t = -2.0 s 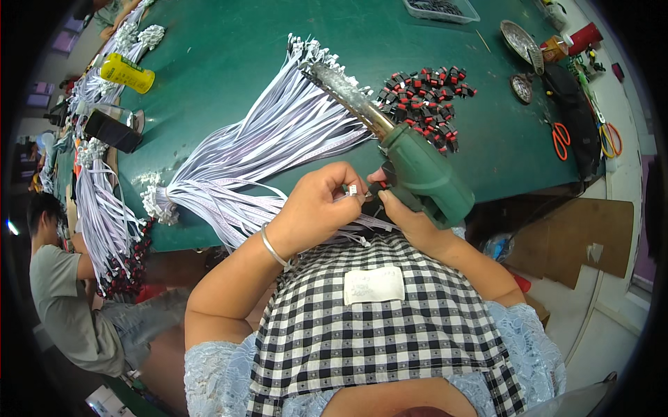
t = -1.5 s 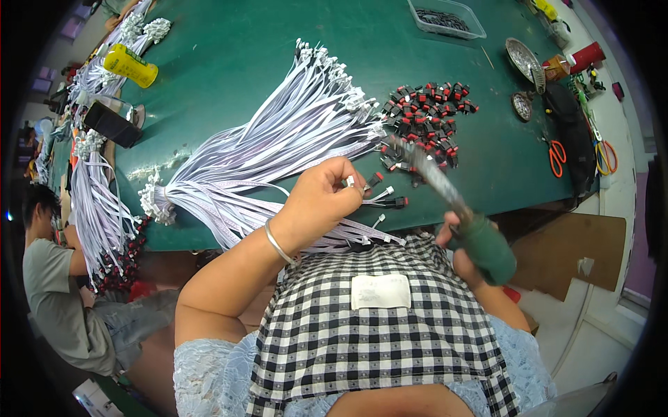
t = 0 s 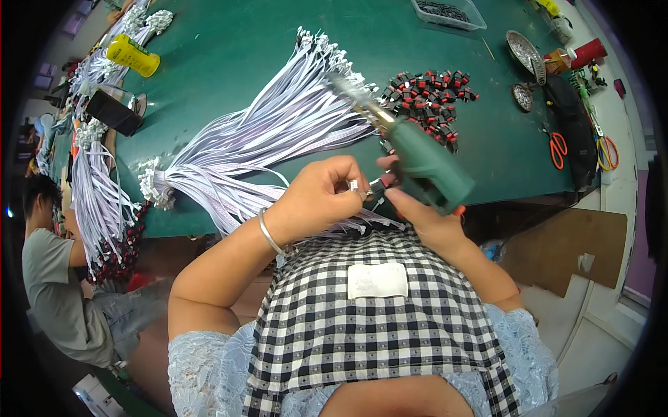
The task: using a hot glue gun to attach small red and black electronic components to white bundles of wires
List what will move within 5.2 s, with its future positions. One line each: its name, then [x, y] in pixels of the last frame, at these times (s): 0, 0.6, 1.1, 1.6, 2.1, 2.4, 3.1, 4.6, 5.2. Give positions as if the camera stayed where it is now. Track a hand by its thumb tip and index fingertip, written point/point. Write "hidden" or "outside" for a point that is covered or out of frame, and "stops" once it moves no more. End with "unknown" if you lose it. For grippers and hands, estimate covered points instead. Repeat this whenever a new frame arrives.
green soldering gun: [409, 144] [412, 162] [411, 170] [481, 147] [439, 135] [450, 141] [519, 138] [431, 145] [424, 142]
white ribbon cable: [352, 186] [347, 194] [346, 195] [345, 208] hidden hidden hidden hidden hidden
white ribbon cable: hidden hidden hidden hidden hidden hidden [363, 126] [362, 183] [366, 183]
red and black switch: [386, 180] [380, 195] [378, 198] [377, 208] hidden hidden hidden hidden hidden
red and black switch: hidden hidden hidden hidden hidden hidden [470, 174] [393, 187] [391, 189]
left hand: [359, 197]/[359, 194] [357, 199]/[351, 189] [358, 199]/[351, 193] [349, 206]/[347, 203] [332, 204]/[353, 191] [334, 144]/[339, 131] [367, 131]/[353, 127] [371, 196]/[366, 195] [366, 197]/[362, 193]
right hand: [391, 190]/[393, 159] [381, 203]/[387, 180] [380, 213]/[383, 183] [444, 179]/[448, 167] [461, 151]/[463, 122] [465, 153]/[473, 127] [476, 169]/[485, 151] [394, 199]/[402, 161] [398, 191]/[398, 178]

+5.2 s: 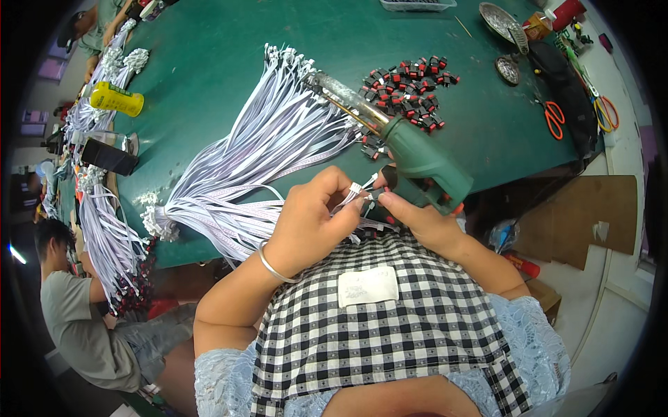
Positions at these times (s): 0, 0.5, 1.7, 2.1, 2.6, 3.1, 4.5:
green soldering gun: [404, 140] [401, 138] [460, 242] [430, 128] [414, 113] [410, 120] [409, 169]
white ribbon cable: [353, 191] [358, 191] [358, 170] [359, 183] [355, 185] [349, 186] [366, 193]
red and black switch: [378, 194] [381, 186] [376, 164] [383, 173] [387, 182] [379, 187] [383, 197]
left hand: [354, 205]/[350, 201] [364, 200]/[355, 201] [358, 179]/[351, 179] [362, 190]/[355, 191] [360, 201]/[353, 187] [364, 196]/[347, 187] [368, 204]/[364, 200]
right hand: [385, 195]/[384, 181] [385, 193]/[384, 168] [442, 248]/[446, 226] [412, 177]/[413, 157] [390, 178]/[393, 166] [387, 185]/[389, 177] [389, 207]/[383, 182]

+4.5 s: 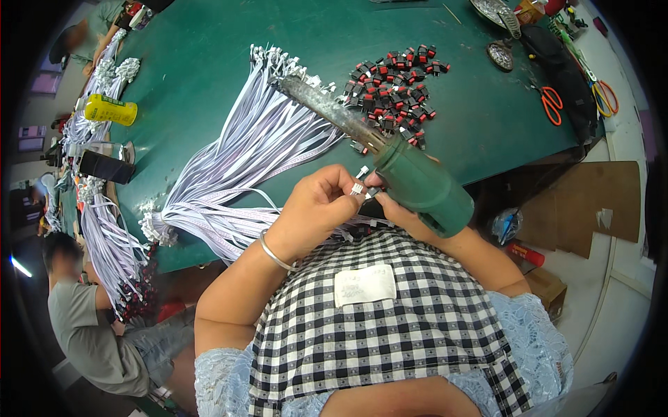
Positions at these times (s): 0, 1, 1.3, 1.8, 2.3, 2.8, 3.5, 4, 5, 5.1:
green soldering gun: [400, 163] [400, 175] [462, 196] [464, 236] [463, 236] [383, 135] [466, 231] [456, 232] [409, 134] [411, 138]
white ribbon cable: [356, 189] [360, 195] [352, 181] [355, 171] [356, 172] [355, 190] [343, 169] [344, 168] [337, 185] [337, 181]
red and black switch: [374, 192] [374, 194] [365, 175] [367, 163] [369, 165] [372, 180] [361, 158] [360, 159] [377, 181] [378, 182]
left hand: [359, 200]/[354, 197] [362, 201]/[358, 203] [357, 187]/[349, 191] [359, 181]/[352, 181] [358, 183]/[351, 183] [361, 196]/[350, 198] [351, 177]/[340, 179] [351, 176]/[341, 176] [352, 205]/[343, 192] [352, 203]/[341, 190]
right hand: [381, 202]/[373, 177] [378, 202]/[367, 182] [418, 206]/[416, 178] [440, 252]/[442, 238] [438, 243]/[440, 233] [376, 188]/[376, 157] [443, 235]/[441, 218] [436, 240]/[437, 233] [379, 185]/[377, 170] [377, 192]/[376, 177]

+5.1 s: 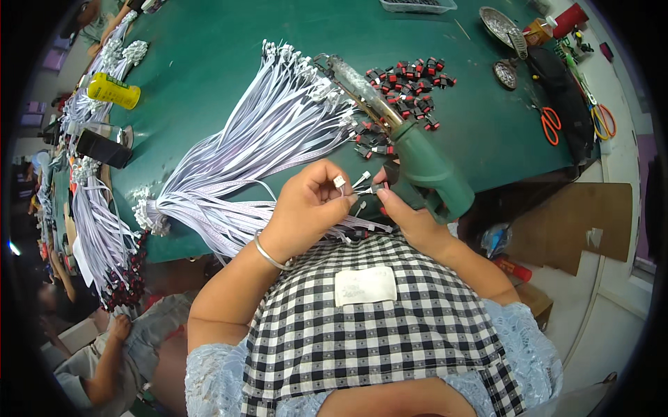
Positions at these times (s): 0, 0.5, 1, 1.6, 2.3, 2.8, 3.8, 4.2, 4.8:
green soldering gun: [414, 146] [408, 158] [447, 92] [450, 91] [516, 119] [428, 129] [405, 129] [393, 121] [387, 121]
white ribbon cable: [339, 182] [349, 195] [367, 236] hidden hidden hidden hidden hidden hidden
white ribbon cable: hidden hidden hidden [322, 151] [336, 148] [350, 178] [344, 188] [344, 188] [350, 183]
red and black switch: hidden hidden hidden hidden [465, 147] [386, 187] [372, 187] stops
left hand: [352, 205]/[343, 191] [359, 205]/[347, 196] [360, 243]/[366, 231] [327, 160]/[319, 152] [327, 162]/[315, 158] [341, 202]/[343, 184] [349, 203]/[347, 197] [354, 198]/[351, 194] [357, 192]/[349, 187]
right hand: [378, 195]/[377, 181] [378, 204]/[379, 186] [457, 124]/[466, 98] [460, 122]/[463, 97] [470, 153]/[479, 133] [396, 191]/[396, 156] [375, 192]/[372, 173] [377, 180]/[376, 171] [380, 177]/[375, 165]

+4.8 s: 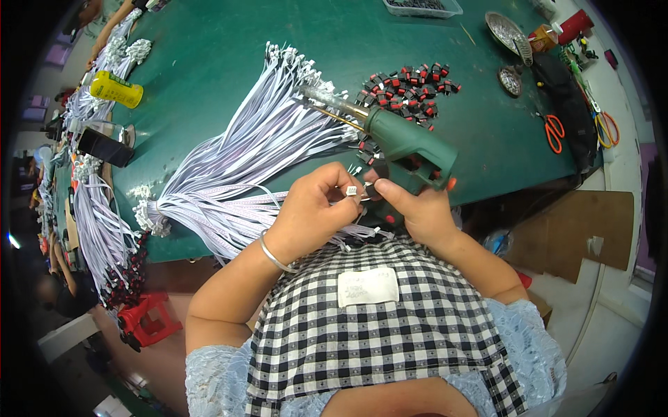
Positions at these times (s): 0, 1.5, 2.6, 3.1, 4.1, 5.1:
green soldering gun: [389, 129] [484, 217] [403, 129] [394, 135] [407, 121] [390, 119]
white ribbon cable: [351, 191] [347, 162] [340, 188] [335, 196] [346, 193] [356, 189]
red and black switch: [372, 190] [365, 159] [370, 190] [366, 195] [375, 185] [372, 183]
left hand: [358, 200]/[350, 195] [354, 168]/[347, 168] [344, 205]/[337, 192] [343, 203]/[328, 190] [341, 203]/[345, 196] [358, 198]/[350, 197]
right hand: [381, 185]/[376, 173] [451, 229]/[451, 213] [376, 190]/[374, 179] [371, 195]/[370, 181] [383, 190]/[382, 169] [376, 182]/[379, 170]

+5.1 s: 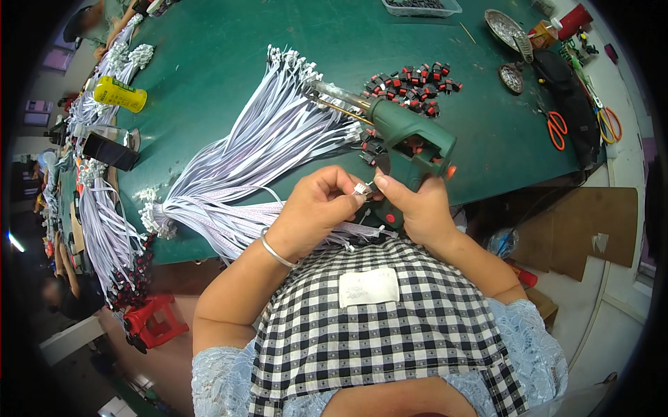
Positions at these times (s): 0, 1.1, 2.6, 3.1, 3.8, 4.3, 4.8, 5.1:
green soldering gun: [392, 118] [461, 241] [409, 120] [403, 142] [443, 129] [521, 116] [522, 122] [522, 122]
white ribbon cable: [359, 189] [353, 167] [321, 188] [344, 190] [326, 173] hidden hidden hidden
red and black switch: [376, 182] [369, 164] [377, 179] [374, 188] [356, 176] hidden hidden hidden
left hand: [362, 198]/[354, 197] [361, 174]/[350, 175] [349, 200]/[340, 187] [355, 196]/[346, 188] [333, 183]/[334, 178] [343, 192]/[347, 173] [310, 179]/[314, 165] [302, 188]/[304, 174]
right hand: [380, 181]/[382, 169] [439, 249]/[446, 228] [378, 182]/[377, 169] [377, 193]/[382, 173] [440, 166]/[445, 150] [549, 126]/[532, 119] [604, 137]/[606, 133] [587, 128]/[588, 117]

